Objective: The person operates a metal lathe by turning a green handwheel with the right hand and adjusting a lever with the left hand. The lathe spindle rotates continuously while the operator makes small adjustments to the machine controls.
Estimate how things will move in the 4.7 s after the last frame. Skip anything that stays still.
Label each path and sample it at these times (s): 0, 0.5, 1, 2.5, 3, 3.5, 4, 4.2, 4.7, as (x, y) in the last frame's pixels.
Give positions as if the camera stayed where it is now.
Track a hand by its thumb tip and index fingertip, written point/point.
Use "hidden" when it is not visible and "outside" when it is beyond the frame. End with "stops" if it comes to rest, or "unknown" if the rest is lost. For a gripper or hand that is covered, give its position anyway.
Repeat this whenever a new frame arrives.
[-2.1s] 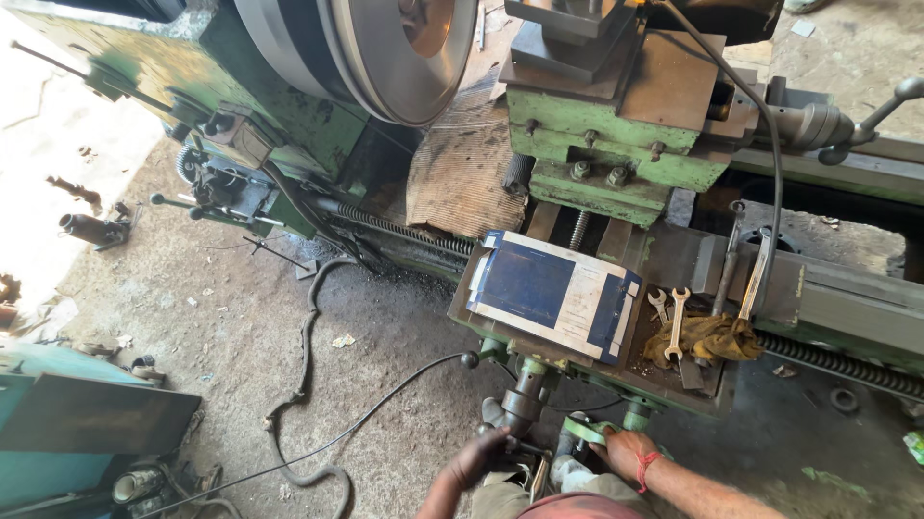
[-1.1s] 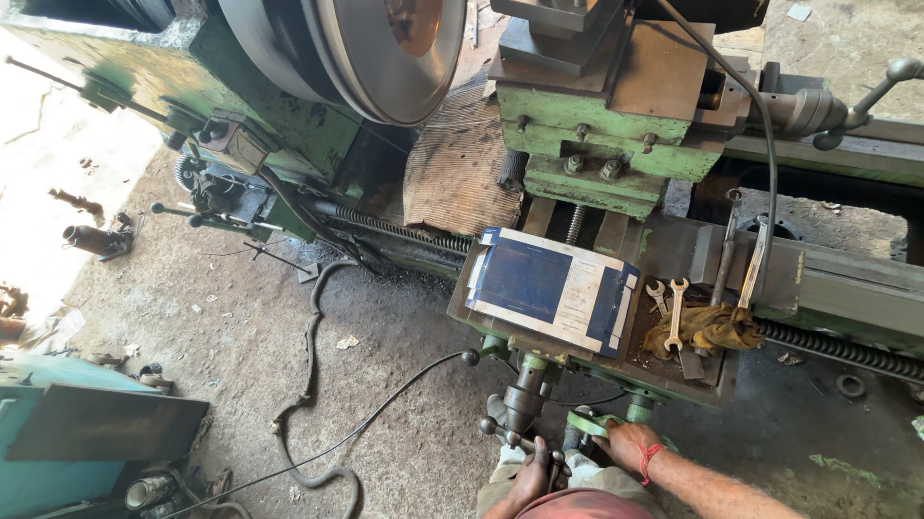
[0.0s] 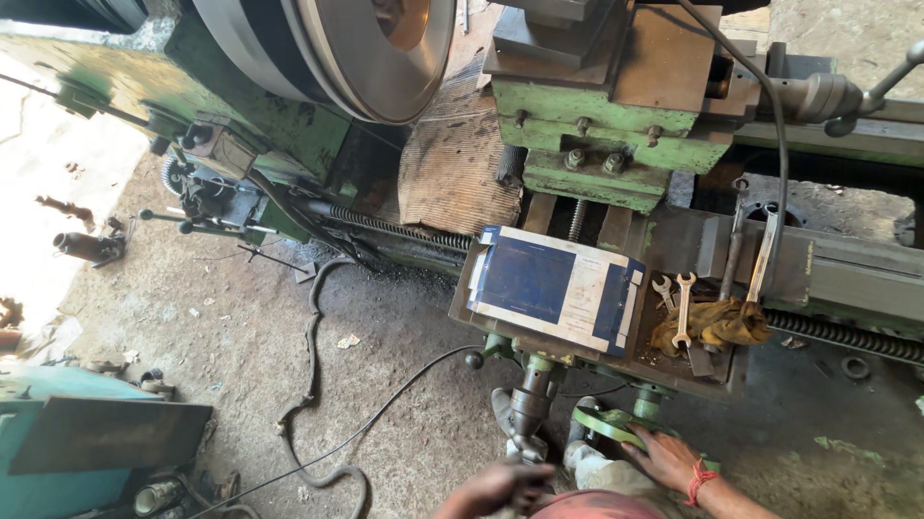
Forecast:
left hand: (545, 469)/(542, 474) (501, 445)/(512, 457) (560, 442)/(557, 452) (567, 439)/(560, 447) (559, 438)/(547, 442) (512, 431)/(539, 441) (517, 439)/(515, 430) (518, 442)/(511, 431) (522, 443)/(497, 425)

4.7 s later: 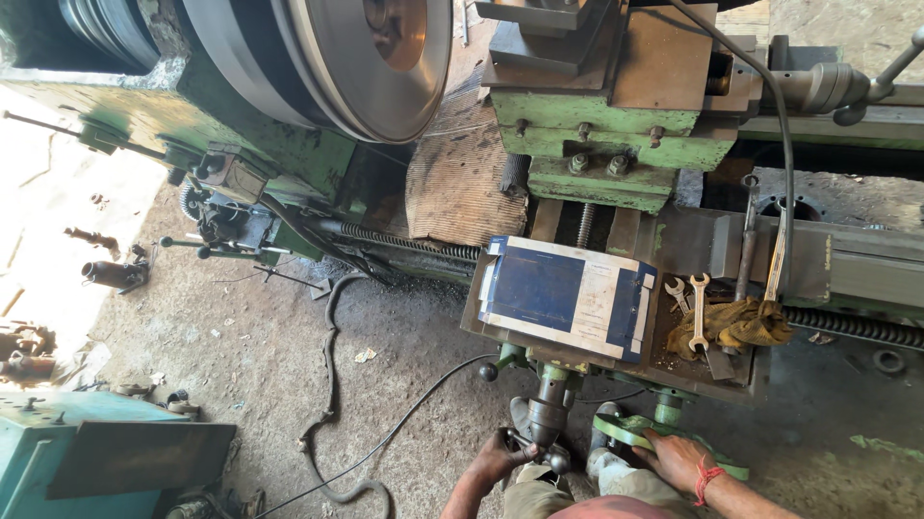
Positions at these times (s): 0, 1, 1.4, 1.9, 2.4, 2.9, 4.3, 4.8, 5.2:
left hand: (538, 451)/(512, 434) (535, 450)/(498, 448) (531, 449)/(499, 447) (530, 449)/(509, 456) (533, 446)/(540, 460) (543, 450)/(538, 462) (547, 449)/(556, 459) (557, 449)/(561, 461) (564, 449)/(565, 459)

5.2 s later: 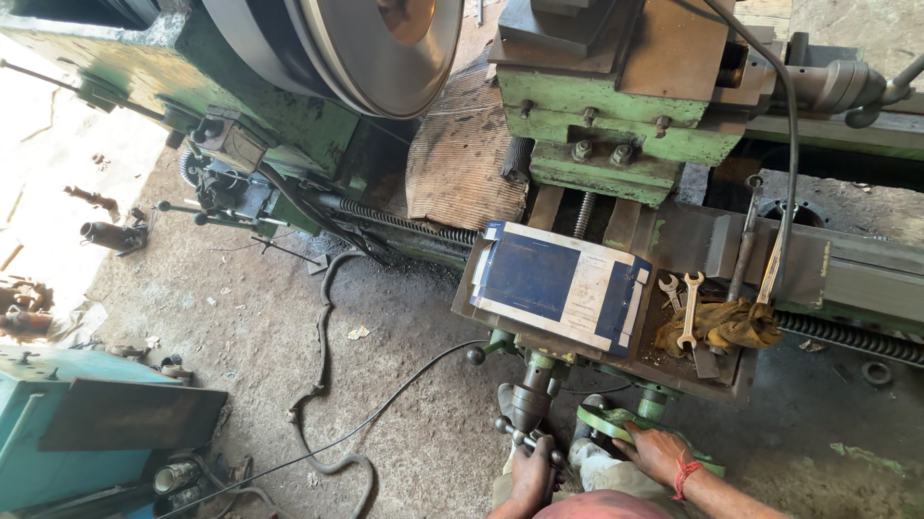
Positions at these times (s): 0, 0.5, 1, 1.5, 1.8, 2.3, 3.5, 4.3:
left hand: (546, 436)/(546, 446) (568, 442)/(549, 445) (572, 441)/(565, 451) (575, 442)/(567, 451) (576, 443)/(568, 444) (575, 442)/(568, 448) (566, 439)/(553, 450) (538, 446)/(537, 449)

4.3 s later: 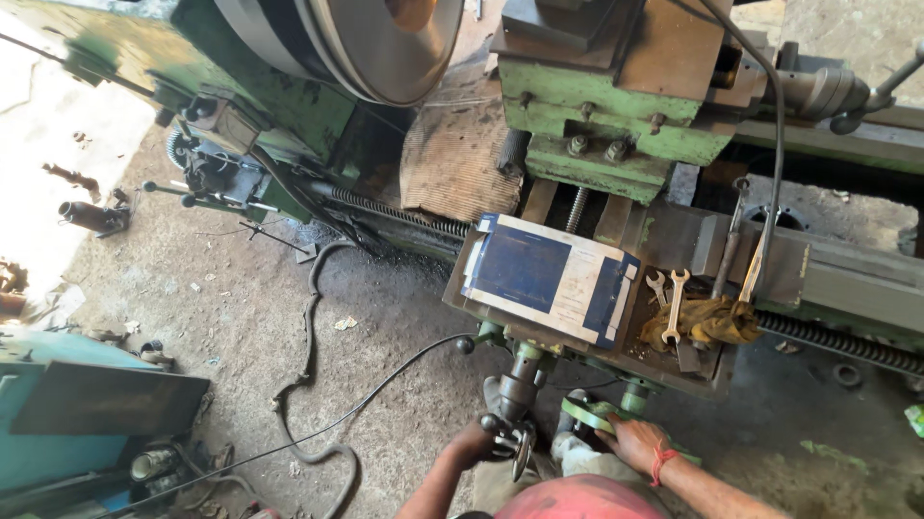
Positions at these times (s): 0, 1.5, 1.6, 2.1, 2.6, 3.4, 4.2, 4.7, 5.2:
left hand: (522, 440)/(521, 443) (524, 423)/(516, 413) (524, 422)/(516, 415) (523, 422)/(510, 407) (516, 424)/(506, 412) (508, 434)/(497, 427) (505, 438)/(479, 431) (503, 436)/(476, 435) (502, 435)/(470, 436)

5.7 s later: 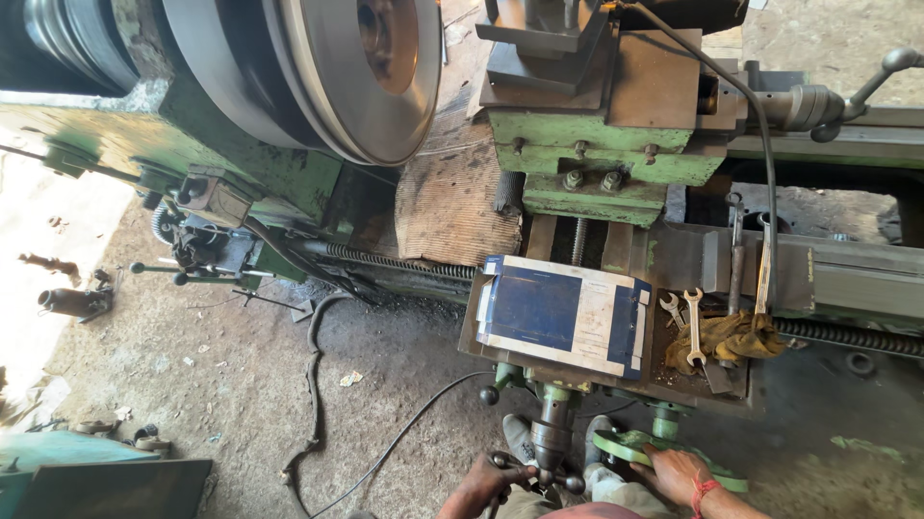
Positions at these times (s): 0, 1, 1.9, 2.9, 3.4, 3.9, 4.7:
left hand: (532, 471)/(524, 478) (535, 473)/(519, 477) (538, 472)/(525, 484) (542, 471)/(536, 485) (548, 471)/(547, 484) (546, 471)/(546, 483) (551, 471)/(553, 479)

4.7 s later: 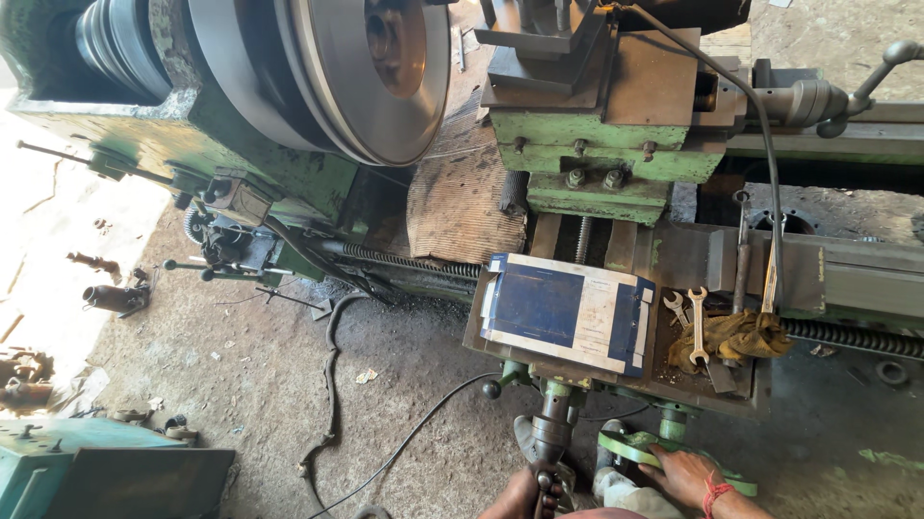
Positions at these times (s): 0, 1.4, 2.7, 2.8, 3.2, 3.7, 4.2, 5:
left hand: (555, 468)/(557, 476) (517, 440)/(534, 476) (598, 485)/(589, 484) (613, 504)/(605, 502) (504, 459)/(491, 443) (569, 471)/(556, 469) (562, 469)/(554, 467) (545, 465)/(548, 466)

